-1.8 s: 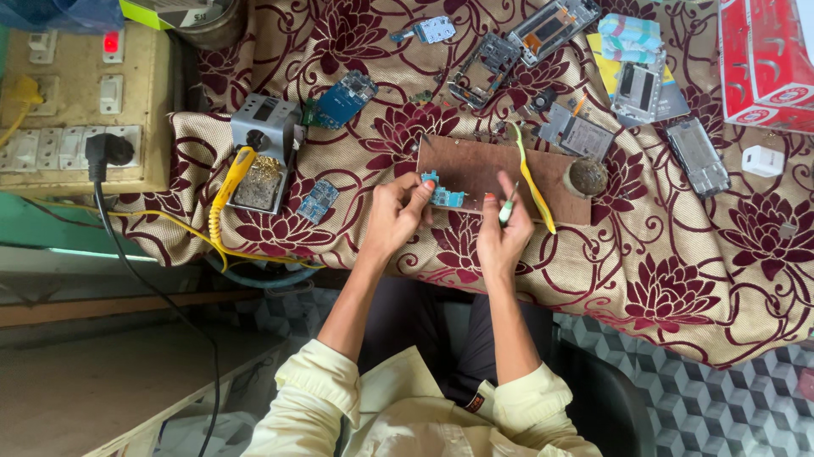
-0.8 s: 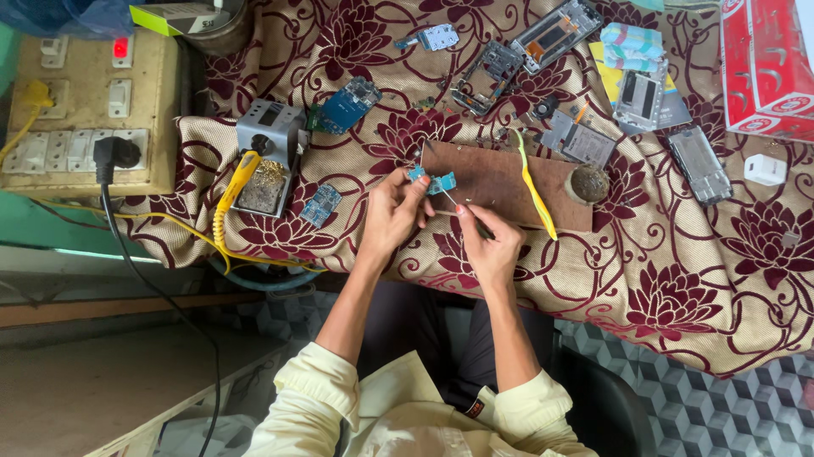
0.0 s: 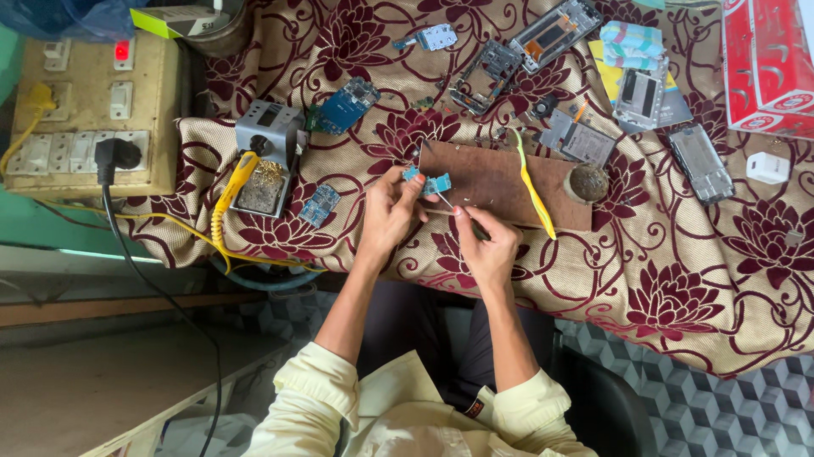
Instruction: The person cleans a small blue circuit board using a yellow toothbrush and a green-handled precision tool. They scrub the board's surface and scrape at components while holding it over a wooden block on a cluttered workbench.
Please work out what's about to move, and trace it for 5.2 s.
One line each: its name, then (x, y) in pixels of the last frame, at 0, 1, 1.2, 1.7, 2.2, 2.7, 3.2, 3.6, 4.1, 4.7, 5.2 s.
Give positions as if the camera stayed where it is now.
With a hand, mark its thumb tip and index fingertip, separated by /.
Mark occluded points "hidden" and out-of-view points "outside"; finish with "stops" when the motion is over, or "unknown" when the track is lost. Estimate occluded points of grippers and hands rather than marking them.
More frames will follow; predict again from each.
small blue circuit board: (431, 183) (430, 183) (430, 183) (431, 184) (428, 184) (432, 194) (427, 201) (426, 203) (427, 195) stops
left hand: (420, 175)/(424, 182) (420, 175)/(424, 183) (420, 176)/(424, 181) (421, 177)/(423, 184) (419, 176)/(421, 185) (425, 184)/(425, 193) (425, 189)/(425, 198) (424, 189)/(424, 199) (420, 183)/(421, 195) (422, 185)/(422, 185) (424, 187)/(424, 187)

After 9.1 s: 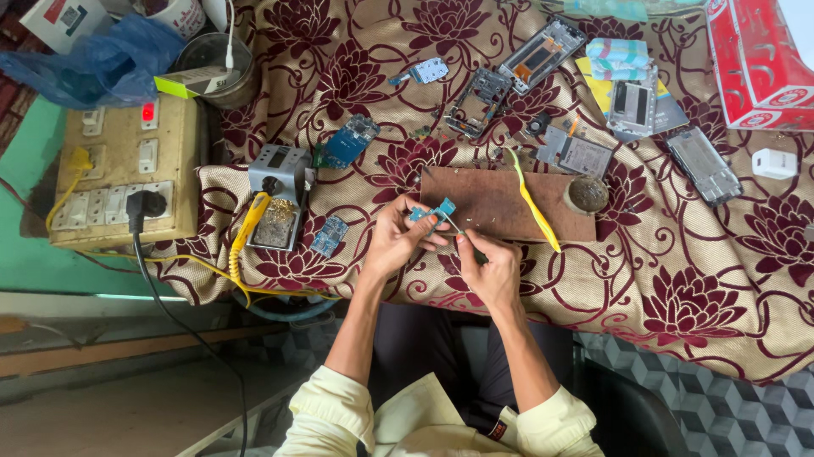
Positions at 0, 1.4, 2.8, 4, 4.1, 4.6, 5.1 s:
small blue circuit board: (438, 212) (438, 213) (439, 219) (449, 227) stops
green-handled precision screwdriver: (466, 239) (467, 236) (501, 220) (483, 229) (485, 228) (485, 223) (492, 227)
left hand: (431, 215)/(428, 213) (434, 216)/(429, 214) (434, 218)/(432, 216) (443, 225)/(451, 223) (442, 222)/(451, 221) (452, 232)/(459, 231) (441, 220)/(447, 225)
right hand: (463, 237)/(467, 228) (465, 235)/(468, 227) (500, 222)/(492, 225) (462, 226)/(459, 220) (465, 231)/(461, 219) (470, 223)/(470, 224) (475, 236)/(473, 225)

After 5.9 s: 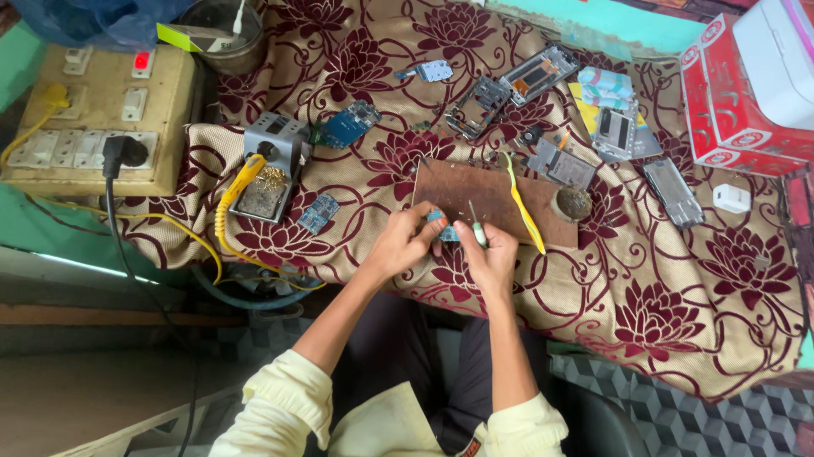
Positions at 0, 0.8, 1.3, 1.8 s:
small blue circuit board: (444, 227) (413, 198) (409, 189) (411, 204)
left hand: (442, 221)/(442, 224) (420, 209)/(410, 201) (410, 190)/(415, 186) (409, 193)/(418, 198)
right hand: (460, 225)/(464, 246) (472, 233)/(480, 208) (468, 237)/(465, 228) (465, 236)/(462, 230)

